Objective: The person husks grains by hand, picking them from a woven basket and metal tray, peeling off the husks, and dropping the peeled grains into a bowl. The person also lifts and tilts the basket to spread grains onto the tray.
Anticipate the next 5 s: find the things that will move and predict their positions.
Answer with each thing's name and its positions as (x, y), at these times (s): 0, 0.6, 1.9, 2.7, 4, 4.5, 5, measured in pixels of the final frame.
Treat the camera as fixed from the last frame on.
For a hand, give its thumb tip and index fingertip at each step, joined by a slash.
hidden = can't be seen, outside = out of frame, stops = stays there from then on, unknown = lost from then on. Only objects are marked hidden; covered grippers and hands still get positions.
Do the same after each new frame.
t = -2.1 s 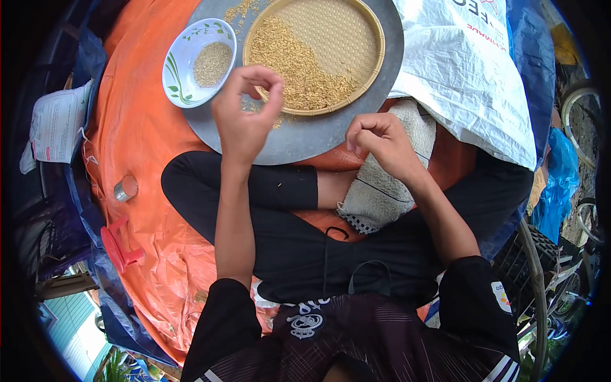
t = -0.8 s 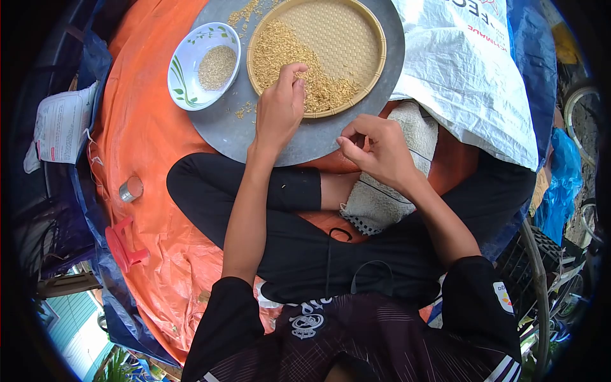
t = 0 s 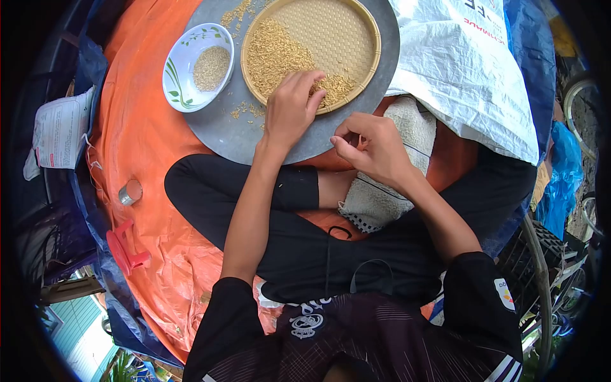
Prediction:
rice grain: hidden hidden (341, 96) (347, 125) (344, 137) (343, 138) (344, 144)
left hand: (321, 90)/(320, 75) (312, 78)/(307, 65) (339, 97)/(332, 78) (343, 124)/(344, 94) (338, 137)/(348, 107) (337, 138)/(346, 109) (337, 143)/(349, 116)
right hand: (336, 141)/(341, 138) (339, 137)/(344, 134) (352, 119)/(353, 112) (351, 131)/(353, 124) (349, 140)/(349, 136) (350, 142)/(349, 139) (348, 146)/(350, 146)

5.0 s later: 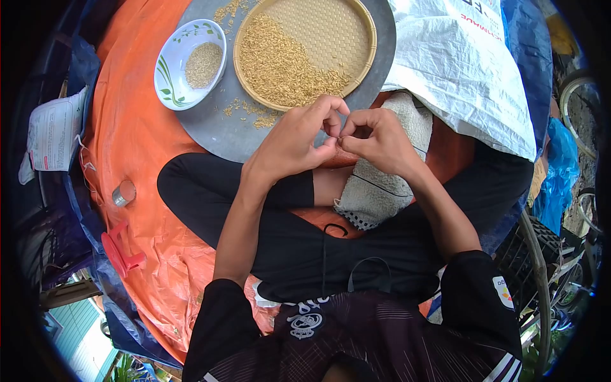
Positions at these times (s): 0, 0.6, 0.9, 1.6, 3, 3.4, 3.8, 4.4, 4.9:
left hand: (332, 140)/(345, 112) (338, 150)/(357, 125) (316, 144)/(336, 110) (331, 144)/(340, 130) (212, 106)/(207, 104) (214, 100)/(212, 102) (217, 101)/(216, 106) (256, 75)/(252, 71) (335, 79)/(334, 67)
right hand: (344, 142)/(346, 143) (351, 149)/(345, 153) (345, 143)/(343, 145) (343, 141)/(347, 146) (339, 133)/(341, 130) (333, 144)/(338, 139) (333, 147)/(337, 141) (333, 138)/(338, 136) (328, 135)/(332, 133)

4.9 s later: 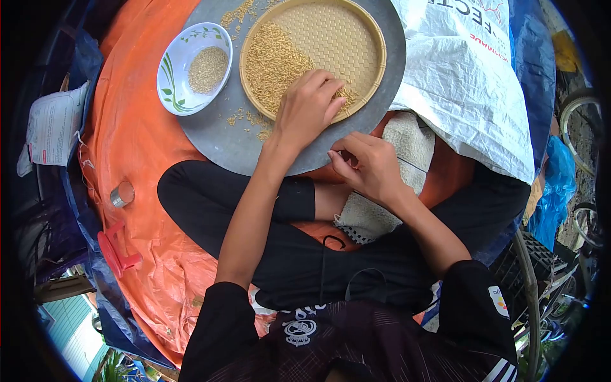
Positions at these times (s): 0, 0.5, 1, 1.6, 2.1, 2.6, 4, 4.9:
rice grain: hidden hidden (335, 90) (336, 97) (351, 130) (350, 132) (353, 148) (350, 147)
left hand: (343, 97)/(343, 84) (336, 96)/(338, 88) (333, 93)/(335, 86) (336, 101)/(333, 82) (347, 130)/(350, 99) (344, 134)/(354, 105) (347, 149)/(365, 122) (345, 151)/(354, 133)
right hand: (333, 154)/(337, 152) (333, 153)/(336, 153) (347, 136)/(350, 133) (359, 126)/(361, 119) (352, 136)/(356, 130) (354, 137)/(355, 131) (357, 150)/(355, 150) (353, 148)/(351, 151)

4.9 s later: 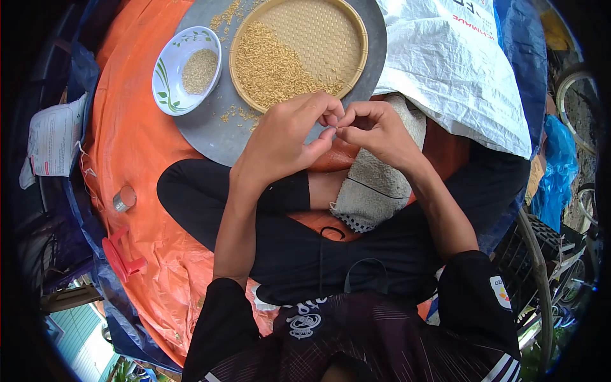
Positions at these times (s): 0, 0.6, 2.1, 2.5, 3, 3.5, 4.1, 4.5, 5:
left hand: (330, 133)/(337, 113) (335, 135)/(342, 118) (333, 133)/(340, 113) (334, 135)/(343, 118) (330, 130)/(339, 115) (323, 124)/(325, 101) (243, 79)/(233, 73) (302, 96)/(304, 87) (308, 86)/(298, 74)
right hand: (339, 131)/(338, 134) (342, 132)/(347, 135) (339, 133)/(338, 132) (344, 133)/(348, 134) (345, 132)/(340, 127) (346, 125)/(346, 132) (340, 137)/(342, 141) (326, 145)/(334, 143) (329, 131)/(336, 128)

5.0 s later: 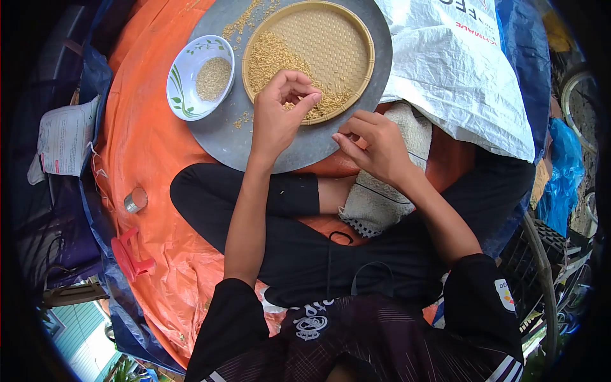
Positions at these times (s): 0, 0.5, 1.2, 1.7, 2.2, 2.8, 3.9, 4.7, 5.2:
rice grain: (320, 94) (349, 115) (346, 119) (341, 126) (340, 133) (342, 136) (342, 130) stops
left hand: (317, 95)/(308, 83) (345, 114)/(332, 100) (343, 116)/(337, 102) (333, 127)/(337, 111) (335, 134)/(340, 118) (336, 135)/(344, 119) (336, 134)/(349, 107) (340, 136)/(348, 122) (337, 133)/(344, 121)
right hand: (337, 137)/(344, 135) (349, 122)/(349, 112) (349, 125)/(347, 118) (349, 132)/(343, 126) (348, 138)/(345, 131) (351, 139)/(347, 134) (350, 130)/(344, 130) (352, 136)/(348, 137) (350, 137)/(343, 136)

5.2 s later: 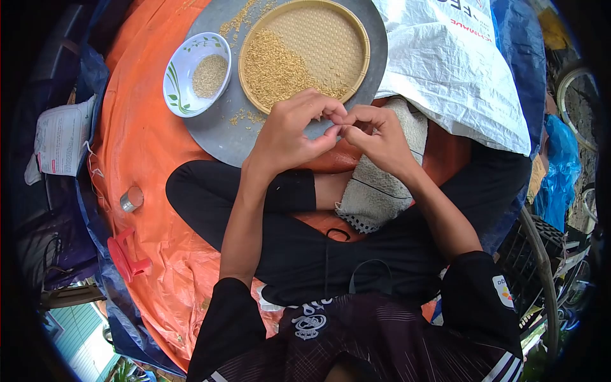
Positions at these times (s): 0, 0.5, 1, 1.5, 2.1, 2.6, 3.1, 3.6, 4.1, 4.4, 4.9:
rice grain: hidden hidden hidden hidden hidden hidden hidden hidden hidden (325, 88) (347, 101)
left hand: (333, 127)/(340, 114) (338, 127)/(347, 116) (335, 116)/(336, 107) (212, 73)/(205, 74) (316, 93)/(317, 83) (321, 89)/(322, 83) (307, 80)/(300, 69) (317, 83)/(305, 70) (326, 94)/(325, 83) (322, 90)/(322, 80) (343, 103)/(322, 72)
right hand: (346, 131)/(339, 130) (348, 126)/(350, 133) (349, 125)/(352, 134) (330, 141)/(332, 144) (326, 142)/(330, 140) (328, 139)/(331, 136) (341, 122)/(343, 119) (345, 118)/(346, 115) (346, 116)/(346, 112) (346, 117)/(347, 112) (348, 114)/(352, 102)

